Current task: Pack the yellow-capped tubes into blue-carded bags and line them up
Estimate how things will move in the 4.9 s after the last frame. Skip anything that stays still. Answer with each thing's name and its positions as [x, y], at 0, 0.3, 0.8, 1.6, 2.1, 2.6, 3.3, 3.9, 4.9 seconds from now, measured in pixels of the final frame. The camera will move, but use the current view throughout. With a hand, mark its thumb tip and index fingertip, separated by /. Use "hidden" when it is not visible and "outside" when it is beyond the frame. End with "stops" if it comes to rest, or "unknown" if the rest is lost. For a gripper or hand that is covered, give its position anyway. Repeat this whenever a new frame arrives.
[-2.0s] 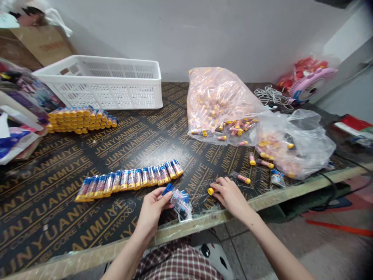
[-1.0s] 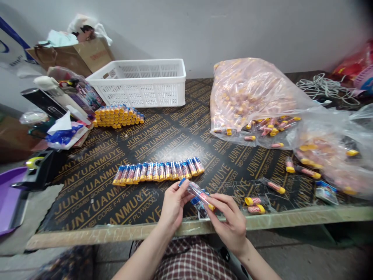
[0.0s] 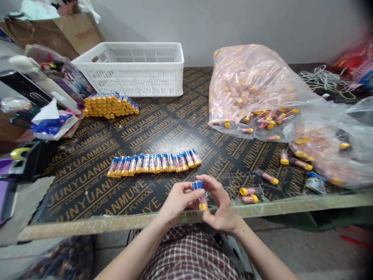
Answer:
yellow-capped pink tube: [202, 201] [190, 190] [162, 162] stops
blue-carded clear bag: [200, 194] [189, 184] [161, 159] stops
yellow-capped pink tube: [247, 191] [247, 191] [247, 191] [244, 185] [219, 180] [211, 181] [202, 202] [202, 202] [154, 163]
blue-carded clear bag: hidden hidden hidden [198, 192] [192, 179] [188, 174] [200, 195] [200, 196] [154, 161]
yellow-capped pink tube: [250, 199] [250, 199] [250, 199] [250, 199] [250, 199] [250, 199] [250, 199] [250, 199] [246, 192]
left hand: [205, 192]/[204, 191] [195, 179]/[191, 179] [169, 154]/[159, 149] [189, 189]/[190, 192] [192, 183]/[184, 173] [183, 169]/[182, 173] [207, 194]/[204, 190] [210, 197]/[207, 194] [193, 187]/[191, 188]
right hand: [207, 209]/[203, 178] [207, 198]/[210, 168] [239, 185]/[238, 174] [243, 186]/[234, 180] [227, 191]/[224, 183] [219, 195]/[218, 185] [210, 207]/[206, 178] [208, 212]/[203, 180] [245, 194]/[239, 189]

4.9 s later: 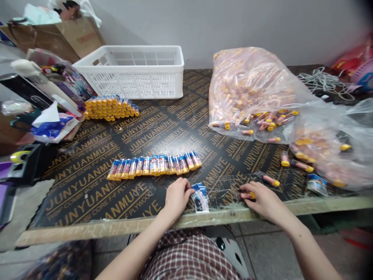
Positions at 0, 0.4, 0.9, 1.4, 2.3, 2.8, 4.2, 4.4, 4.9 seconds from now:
yellow-capped pink tube: [248, 195] [226, 186] [219, 186] [204, 191] [208, 209] [193, 196] [147, 166] stops
blue-carded clear bag: [199, 196] [199, 196] [189, 178] [190, 180] [205, 202] [191, 189] [147, 164] stops
yellow-capped pink tube: [270, 180] [270, 180] [270, 180] [270, 180] [270, 180] [270, 180] [224, 184] [218, 184] [211, 188]
blue-carded clear bag: hidden hidden hidden hidden hidden hidden [200, 197] [194, 189] [189, 181]
left hand: [194, 190]/[192, 191] [192, 192]/[192, 195] [190, 176]/[187, 175] [183, 170]/[185, 176] [213, 203]/[212, 202] [197, 188]/[194, 190] [193, 193]/[192, 195] [192, 188]/[186, 186] [185, 174]/[184, 177]
right hand: [247, 197]/[240, 192] [225, 187]/[221, 179] [228, 199]/[224, 189] [215, 203]/[208, 192] [214, 218]/[208, 185] [215, 202]/[222, 168] [228, 187]/[224, 183] [228, 192]/[223, 185] [219, 200]/[217, 191]

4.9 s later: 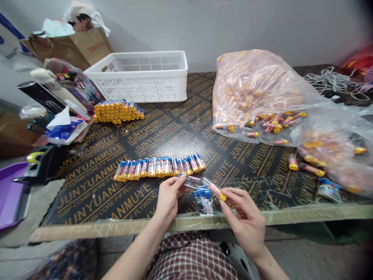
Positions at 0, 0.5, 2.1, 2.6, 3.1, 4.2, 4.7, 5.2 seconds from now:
yellow-capped pink tube: [214, 190] [203, 196] [145, 168] hidden hidden hidden hidden hidden
blue-carded clear bag: [193, 183] [193, 185] [146, 165] hidden hidden hidden hidden hidden
yellow-capped pink tube: [293, 162] [293, 162] [293, 162] [289, 172] [287, 178] [261, 192] stops
left hand: [188, 176]/[188, 179] [195, 179]/[193, 176] [151, 163]/[144, 166] unknown
right hand: [223, 203]/[221, 194] [216, 206]/[208, 199] [223, 197]/[229, 171] [282, 151]/[299, 147] [269, 181]/[263, 169] unknown

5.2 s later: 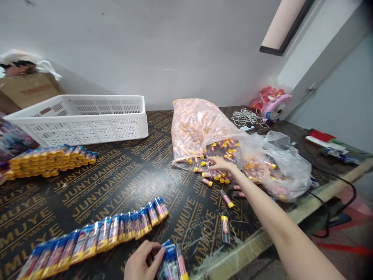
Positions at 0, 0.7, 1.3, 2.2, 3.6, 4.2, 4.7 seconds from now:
yellow-capped pink tube: hidden hidden hidden [209, 225] [203, 244] [193, 229] [191, 219]
blue-carded clear bag: hidden hidden hidden hidden [166, 264] [148, 266] [136, 255]
handful of yellow-capped tubes: [216, 173] [224, 201] [229, 193] [235, 202] stops
left hand: [165, 249]/[164, 252] [161, 250]/[162, 251] [186, 239]/[187, 240] [208, 224]/[199, 213] [156, 265]/[159, 259] [146, 267]/[142, 254] [133, 253]/[133, 255]
right hand: [209, 166]/[209, 161] [204, 197]/[201, 186] [217, 211]/[222, 210] [221, 228]/[216, 219] [202, 235]/[204, 212] [194, 232]/[195, 219] [197, 230]/[197, 218]

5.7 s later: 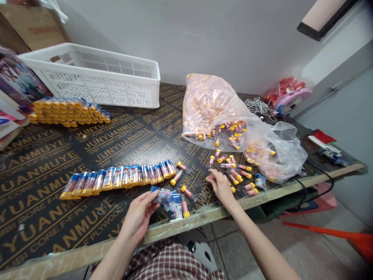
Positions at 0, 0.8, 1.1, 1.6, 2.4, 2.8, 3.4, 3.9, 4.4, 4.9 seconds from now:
yellow-capped pink tube: hidden [172, 208] [166, 205] [170, 215] [136, 198] [95, 181] [100, 183] stops
blue-carded clear bag: [161, 194] [158, 198] [155, 196] [168, 209] [135, 192] [93, 177] [100, 180] stops
yellow-capped pink tube: [182, 166] [182, 166] [182, 166] [182, 166] [182, 166] [182, 166] [198, 165] [188, 189] [184, 193] [180, 200]
blue-carded clear bag: hidden hidden hidden hidden hidden hidden [175, 204] [165, 193] [160, 190] [163, 197]
left hand: [160, 193]/[159, 191] [154, 189]/[155, 197] [160, 191]/[156, 185] [173, 201]/[175, 203] [144, 186]/[143, 193] [106, 169]/[96, 173] [167, 201]/[167, 205] [164, 195]/[155, 187] [158, 190]/[158, 193] [157, 189]/[158, 195]
right hand: [211, 177]/[208, 172] [170, 209]/[170, 182] [171, 214]/[178, 182] [178, 218]/[172, 186] [178, 207]/[186, 172] [194, 176]/[196, 163] [196, 171]/[193, 156] [194, 198]/[192, 191] [191, 205]/[188, 195] [187, 209]/[181, 199]

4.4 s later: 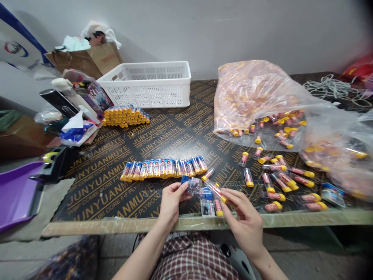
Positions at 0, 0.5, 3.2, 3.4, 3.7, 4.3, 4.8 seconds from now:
yellow-capped pink tube: [216, 191] [212, 196] hidden [178, 208] [184, 212] [190, 205] [189, 204]
blue-carded clear bag: [191, 184] [194, 191] hidden [189, 198] [189, 204] [192, 200] [191, 199]
left hand: [190, 183]/[190, 187] [188, 183]/[189, 189] [185, 201]/[191, 193] [182, 195]/[186, 195] [192, 194]/[194, 201] [194, 194]/[196, 199] [190, 191]/[193, 196]

